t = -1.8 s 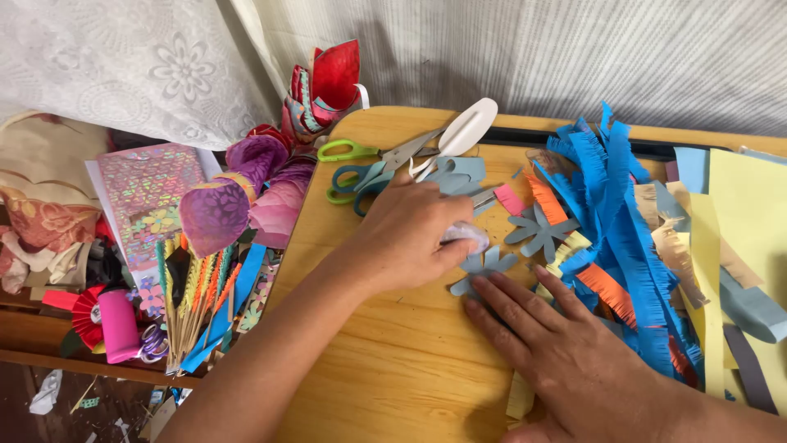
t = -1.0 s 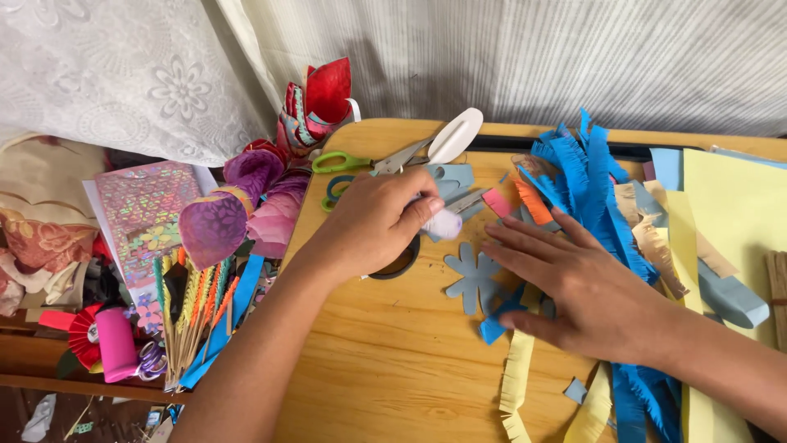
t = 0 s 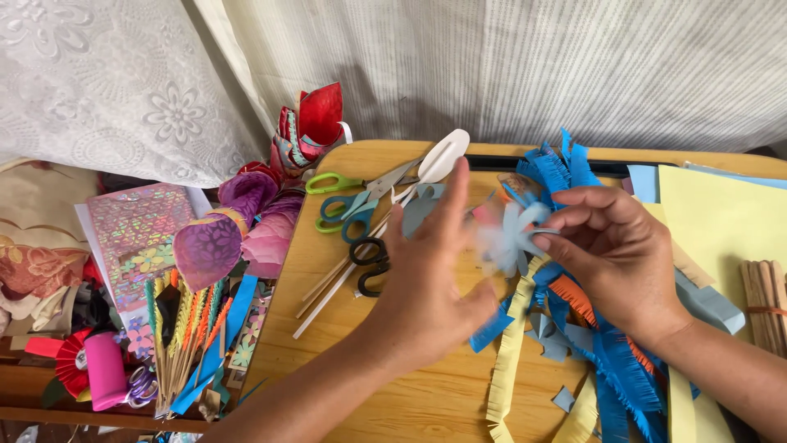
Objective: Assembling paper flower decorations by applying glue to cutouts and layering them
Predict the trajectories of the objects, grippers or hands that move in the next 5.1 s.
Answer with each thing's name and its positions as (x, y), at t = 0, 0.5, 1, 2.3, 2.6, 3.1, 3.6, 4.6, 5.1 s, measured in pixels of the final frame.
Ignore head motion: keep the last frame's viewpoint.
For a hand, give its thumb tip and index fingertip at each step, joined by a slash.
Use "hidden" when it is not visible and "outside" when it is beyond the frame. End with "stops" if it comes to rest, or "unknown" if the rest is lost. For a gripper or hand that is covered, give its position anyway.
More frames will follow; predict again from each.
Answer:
pale purple glue stick: (425, 303) (425, 303) (425, 303) (425, 303) (425, 303) (429, 259) (430, 234) (460, 254) (473, 263)
light blue paper flower cutout: (510, 237) (501, 232) (509, 238) (478, 282) (475, 275) stops
left hand: (496, 287)/(459, 167) (485, 245)/(480, 248) (478, 248)/(479, 245) (459, 263)/(467, 253) (451, 246)/(408, 239) (434, 264)/(418, 236) (447, 248)/(447, 240) (444, 262)/(450, 259) (456, 269)/(465, 270)
right hand: (540, 244)/(557, 201) (548, 238)/(544, 223) (561, 229)/(543, 208) (545, 248)/(541, 208) (500, 354)/(487, 311) (477, 417)/(470, 308) (469, 418)/(464, 302) (471, 440)/(465, 304) outside/(464, 301)

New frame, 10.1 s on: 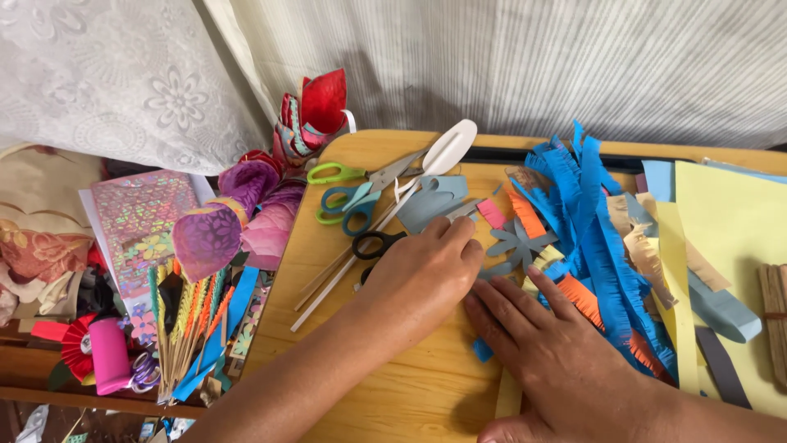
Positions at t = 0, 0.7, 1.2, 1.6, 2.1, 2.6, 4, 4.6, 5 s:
pale purple glue stick: hidden hidden hidden hidden hidden (445, 201) hidden hidden (414, 223)
light blue paper flower cutout: (519, 245) (519, 245) (519, 245) (519, 245) (519, 245) (519, 245) (531, 204) (477, 242) (475, 274)
yellow fringed paper strip: (508, 394) (508, 394) (508, 394) (508, 394) (508, 394) (508, 394) (499, 329) (499, 349) (523, 367)
bunch of blue fringed paper strips: (593, 240) (593, 240) (593, 240) (593, 240) (593, 240) (593, 240) (592, 247) (576, 222) (576, 222)
left hand: (449, 261)/(458, 266) (439, 266)/(461, 248) (453, 284)/(470, 277) (448, 284)/(468, 275) (429, 269)/(454, 254) (438, 217)/(430, 204) (458, 241)/(451, 236) (473, 239)/(469, 219) (432, 230)/(406, 200)
right hand: outside/(465, 297) outside/(470, 304) outside/(466, 299) outside/(466, 299) outside/(470, 303) (490, 421)/(474, 300) (570, 248)/(545, 215) (527, 330)/(494, 264) (528, 341)/(525, 299)

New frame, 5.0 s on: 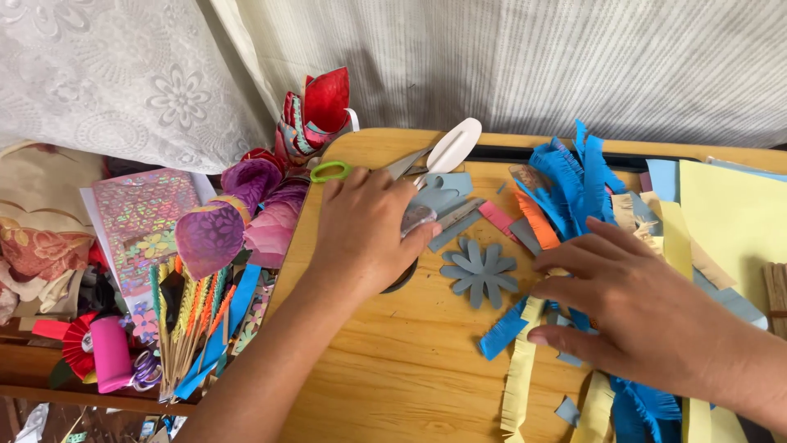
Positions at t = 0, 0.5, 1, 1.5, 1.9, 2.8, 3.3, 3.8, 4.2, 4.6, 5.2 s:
pale purple glue stick: (418, 221) (418, 220) (418, 219) (418, 219) (458, 247) (477, 275) (480, 279) (478, 290) (479, 290) (477, 288) (485, 275)
light blue paper flower cutout: (480, 272) (486, 274) (497, 273) stops
bunch of blue fringed paper strips: (580, 209) (580, 209) (580, 209) (580, 209) (589, 220) (599, 240) (608, 240) stops
left hand: (436, 228)/(409, 198) (481, 276)/(468, 245) (462, 227)/(438, 200) (418, 236)/(410, 218) (444, 259)/(465, 238) (451, 274)/(482, 268) (460, 284)/(476, 276) (457, 293)/(477, 279) (461, 294)/(477, 281) (459, 292)/(472, 281) (471, 290)/(474, 276)
right hand: (533, 339)/(529, 298) (540, 383)/(500, 293) (540, 374)/(508, 272) (530, 263)/(495, 220) (498, 288)/(460, 236) (483, 260)/(463, 183) (482, 264)/(467, 183) (482, 265)/(466, 185) (483, 264)/(466, 185) (483, 265)/(466, 185) (477, 272)/(468, 191)

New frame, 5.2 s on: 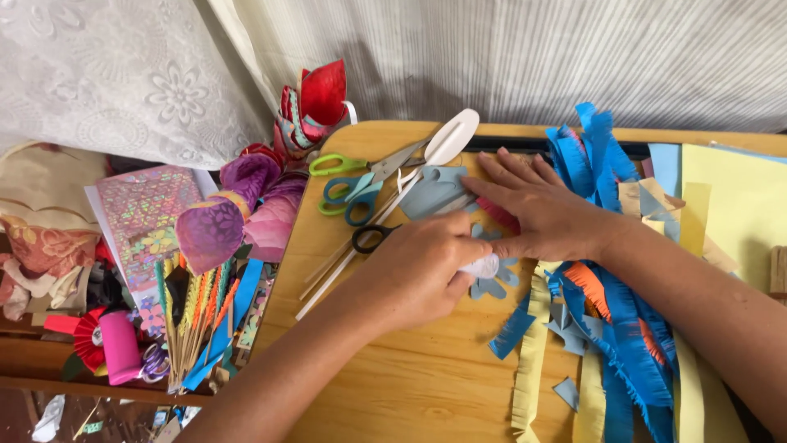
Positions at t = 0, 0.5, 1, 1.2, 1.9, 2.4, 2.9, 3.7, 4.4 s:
pale purple glue stick: (481, 266) (480, 266) (482, 279) (484, 272) (474, 284) (463, 273) (471, 261) (467, 266) (454, 281)
left hand: (467, 281)/(470, 267) (468, 280)/(467, 269) (467, 289)/(472, 277) (470, 289)/(474, 272) (456, 291)/(471, 283) (445, 283)/(463, 272) (455, 274)/(459, 263) (454, 277)/(463, 269) (433, 287)/(449, 281)

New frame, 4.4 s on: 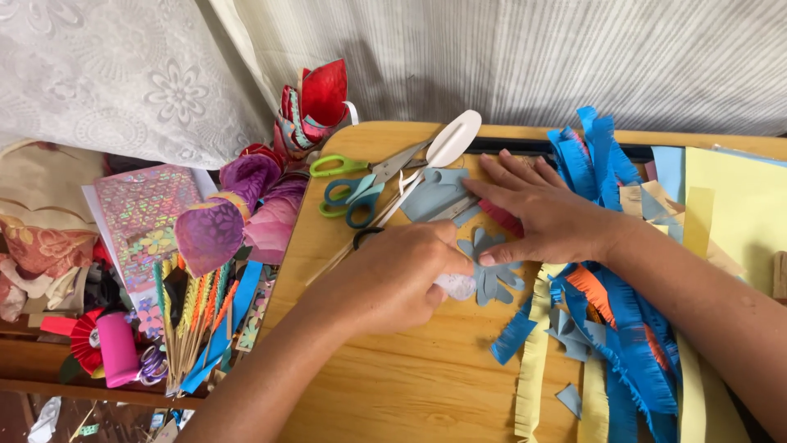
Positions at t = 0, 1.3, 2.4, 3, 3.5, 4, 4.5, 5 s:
pale purple glue stick: (456, 285) (465, 273) (451, 224) (433, 243) (444, 251) (446, 268) (448, 255) (429, 213)
light blue paper flower cutout: (489, 271) (489, 271) (483, 265) (462, 262) stops
light blue paper flower cutout: (489, 267) (489, 267) (483, 263) (462, 259) stops
left hand: (436, 292)/(451, 285) (450, 286)/(455, 274) (444, 238)/(465, 208) (434, 257)/(429, 247) (431, 261)/(466, 234) (434, 281)/(452, 270) (437, 268)/(463, 251) (431, 226)/(447, 193)
right hand: (473, 268)/(468, 186) (477, 270)/(468, 185) (466, 407)/(463, 276) (490, 351)/(476, 264) (470, 294)/(442, 222) (471, 295)/(440, 224) (471, 296)/(442, 224) (476, 293)/(457, 201)

